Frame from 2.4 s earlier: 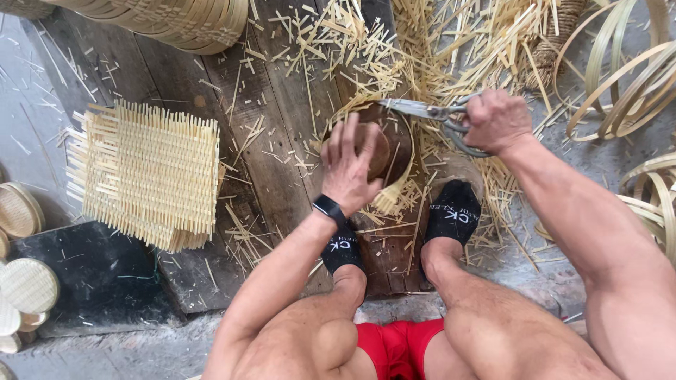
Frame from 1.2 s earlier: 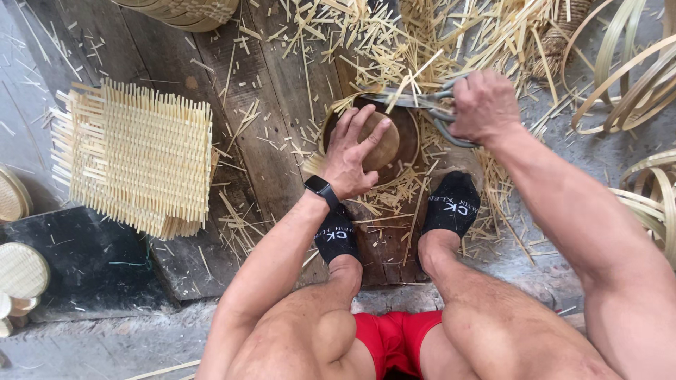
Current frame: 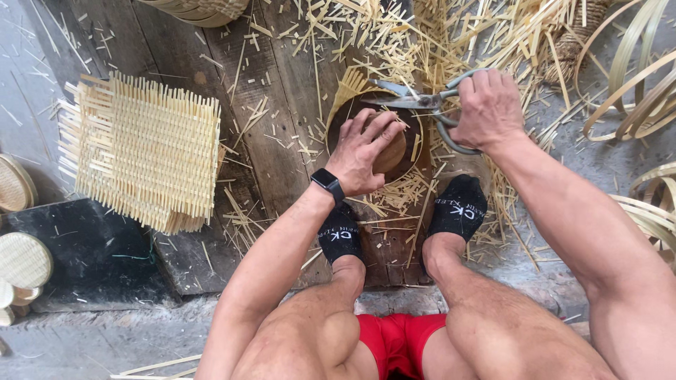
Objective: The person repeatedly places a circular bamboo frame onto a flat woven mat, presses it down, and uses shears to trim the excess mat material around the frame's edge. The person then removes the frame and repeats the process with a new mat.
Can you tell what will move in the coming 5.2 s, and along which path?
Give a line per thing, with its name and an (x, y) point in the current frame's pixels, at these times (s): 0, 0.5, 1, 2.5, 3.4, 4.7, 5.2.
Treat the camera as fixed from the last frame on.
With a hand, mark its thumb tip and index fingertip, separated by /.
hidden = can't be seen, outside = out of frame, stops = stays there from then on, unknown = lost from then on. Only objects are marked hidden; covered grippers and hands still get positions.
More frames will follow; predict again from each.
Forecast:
large metal shears: (429, 102) (437, 100) (448, 106) (501, 45) stops
round dark wooden mold: (376, 139) (377, 134) (378, 139) (390, 148) (394, 135) (509, 103) (508, 103)
round woven bamboo tray: (374, 135) (375, 131) (377, 138) (392, 144) (379, 124) (351, 44) hidden
left hand: (380, 174)/(402, 122) (390, 172)/(393, 115) (386, 180)/(407, 133) (354, 144)/(341, 140) (359, 157)/(349, 148) (328, 111)/(346, 97) unknown
right hand: (462, 105)/(483, 100) (468, 107)/(484, 104) (479, 108)/(497, 107) (433, 147)/(442, 136) (410, 156)/(439, 115) (479, 123)/(522, 70) (477, 125)/(519, 72)

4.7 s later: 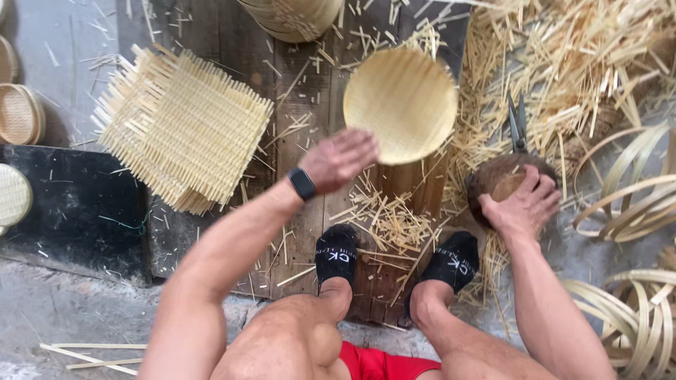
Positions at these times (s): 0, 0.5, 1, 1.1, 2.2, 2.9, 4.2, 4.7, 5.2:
round dark wooden mold: (511, 190) (510, 190) (512, 187) (505, 177) (402, 159) hidden hidden hidden hidden
square woven bamboo mat: (192, 125) (192, 125) (192, 125) (192, 125) (190, 117) (381, 157) (402, 182) stops
thin bamboo hoop: hidden hidden hidden hidden hidden hidden hidden outside (546, 216)
right hand: (484, 199)/(529, 167) (481, 200)/(526, 167) (504, 188)/(548, 162) (519, 182)/(531, 152) (449, 188)/(440, 193) (477, 168)/(455, 170) (607, 201)/(622, 208) outside outside

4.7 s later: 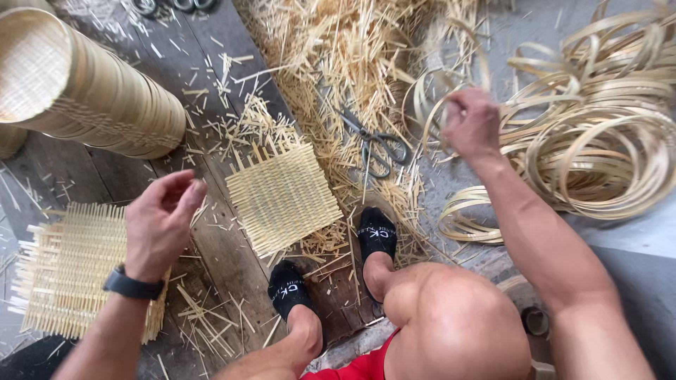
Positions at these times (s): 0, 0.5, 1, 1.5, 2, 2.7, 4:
thin bamboo hoop: (449, 100) (287, 129) (283, 172) (273, 180) (288, 184) stops
left hand: (194, 188)/(188, 176) (189, 118)/(215, 110) (213, 161)/(232, 177) (204, 176)/(219, 193) (231, 189)/(241, 202) (254, 202)/(249, 198) (280, 158)/(275, 150)
right hand: (449, 100)/(444, 101) (335, 60)/(342, 46) (296, 107)/(319, 131) (299, 113)/(300, 142) (312, 126)/(324, 143) (321, 168)/(320, 161) (291, 242)/(267, 190)

